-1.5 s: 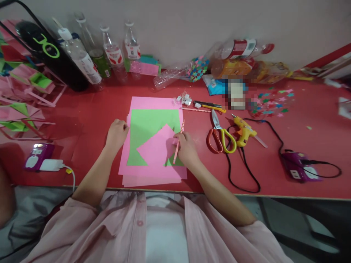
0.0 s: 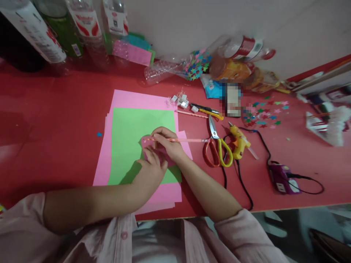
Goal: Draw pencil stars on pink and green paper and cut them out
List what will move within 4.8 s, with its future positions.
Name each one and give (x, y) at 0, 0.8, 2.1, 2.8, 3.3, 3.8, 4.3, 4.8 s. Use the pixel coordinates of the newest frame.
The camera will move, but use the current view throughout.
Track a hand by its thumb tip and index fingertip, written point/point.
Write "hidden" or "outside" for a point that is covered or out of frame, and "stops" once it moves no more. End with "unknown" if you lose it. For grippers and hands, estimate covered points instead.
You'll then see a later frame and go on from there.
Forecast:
pink pencil with eraser: (184, 140) (180, 133) (182, 146) stops
left hand: (154, 164)/(157, 157) (149, 162)/(154, 151) (147, 168)/(152, 158) (153, 163)/(151, 153) (147, 166)/(151, 156) stops
right hand: (154, 133)/(154, 137) (153, 135)/(156, 135) (153, 142)/(155, 146) (154, 142)/(154, 146) (153, 139)/(155, 141) (153, 138)/(156, 141) (156, 141)/(158, 144) (153, 141)/(155, 145)

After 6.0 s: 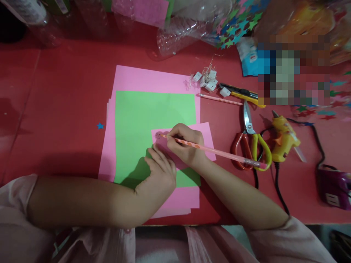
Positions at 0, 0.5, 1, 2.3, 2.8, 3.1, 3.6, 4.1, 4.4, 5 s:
small pink paper piece: (183, 148) (183, 148) (183, 148) (175, 150) stops
pink pencil with eraser: (211, 150) (212, 152) (207, 153) (214, 138) (218, 145) (214, 141) (212, 140) (210, 141) (212, 143) (218, 141)
left hand: (160, 168)/(161, 153) (160, 168)/(161, 153) (159, 168)/(163, 152) (155, 128)/(156, 123) (156, 128)/(158, 129) (156, 129)/(158, 127) (156, 128)/(158, 130) (156, 129)/(158, 127) stops
right hand: (169, 135)/(171, 140) (168, 136)/(171, 141) (164, 142)/(166, 147) (173, 137)/(176, 136) (172, 136)/(176, 141) (171, 138)/(174, 142) (169, 137)/(173, 141) (170, 132)/(174, 137) (171, 133)/(176, 139) (174, 137)/(179, 141)

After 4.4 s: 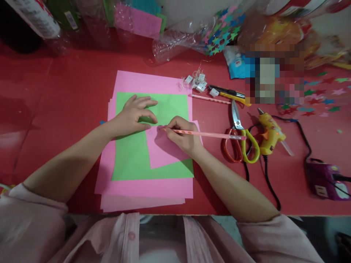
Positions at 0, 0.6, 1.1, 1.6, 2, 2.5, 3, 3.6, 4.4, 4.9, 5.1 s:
pink pencil with eraser: (202, 134) (207, 133) (198, 136) (199, 138) (204, 138) (203, 141) (200, 142) (202, 138) (202, 134) stops
right hand: (166, 128)/(170, 132) (169, 131)/(173, 134) (162, 131)/(165, 135) (165, 131)/(166, 135) (168, 129)/(171, 133) (167, 133)/(169, 137) (164, 135)/(166, 138) (167, 130)/(170, 129) (168, 133)/(170, 135) (167, 129)/(172, 132) (168, 128)/(172, 131)

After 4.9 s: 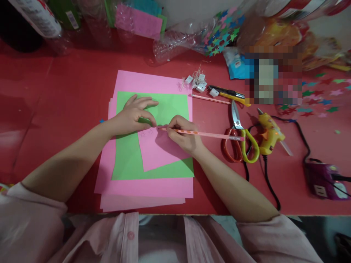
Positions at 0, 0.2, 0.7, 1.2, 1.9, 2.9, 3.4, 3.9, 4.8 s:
pink pencil with eraser: (202, 134) (201, 135) (206, 134) (205, 137) (201, 141) (203, 142) (201, 140) (206, 128) (203, 130)
right hand: (167, 129)/(172, 132) (168, 128)/(173, 131) (172, 132)/(175, 134) (169, 131)/(174, 135) (167, 132)/(170, 135) (170, 133)/(173, 136) (167, 134)/(171, 136) (172, 121)/(175, 123) (168, 130)/(172, 133)

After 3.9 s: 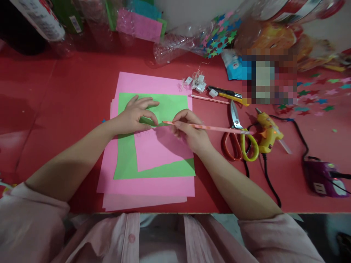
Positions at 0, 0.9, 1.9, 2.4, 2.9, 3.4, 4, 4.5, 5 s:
pink pencil with eraser: (206, 127) (204, 130) (203, 130) (210, 128) (204, 130) (200, 134) (209, 133) (208, 135) (204, 137)
right hand: (173, 121)/(176, 123) (169, 130)/(173, 133) (169, 125)/(173, 129) (172, 129)/(177, 132) (169, 129)/(172, 133) (166, 130)/(169, 133) (173, 127)/(176, 131) (172, 130)/(174, 134) (169, 133)/(171, 137)

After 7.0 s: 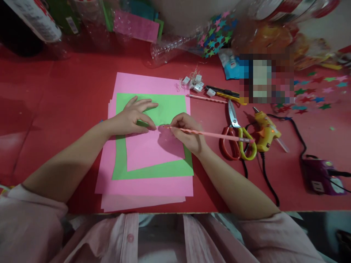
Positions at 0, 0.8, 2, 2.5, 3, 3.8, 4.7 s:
pink pencil with eraser: (208, 134) (208, 126) (211, 124) (207, 128) (203, 131) (213, 130) (208, 132)
right hand: (170, 128)/(173, 127) (170, 129)/(174, 132) (173, 129)/(177, 132) (171, 128)/(173, 131) (168, 128)/(171, 132) (173, 126)/(179, 130) (171, 132)/(173, 134)

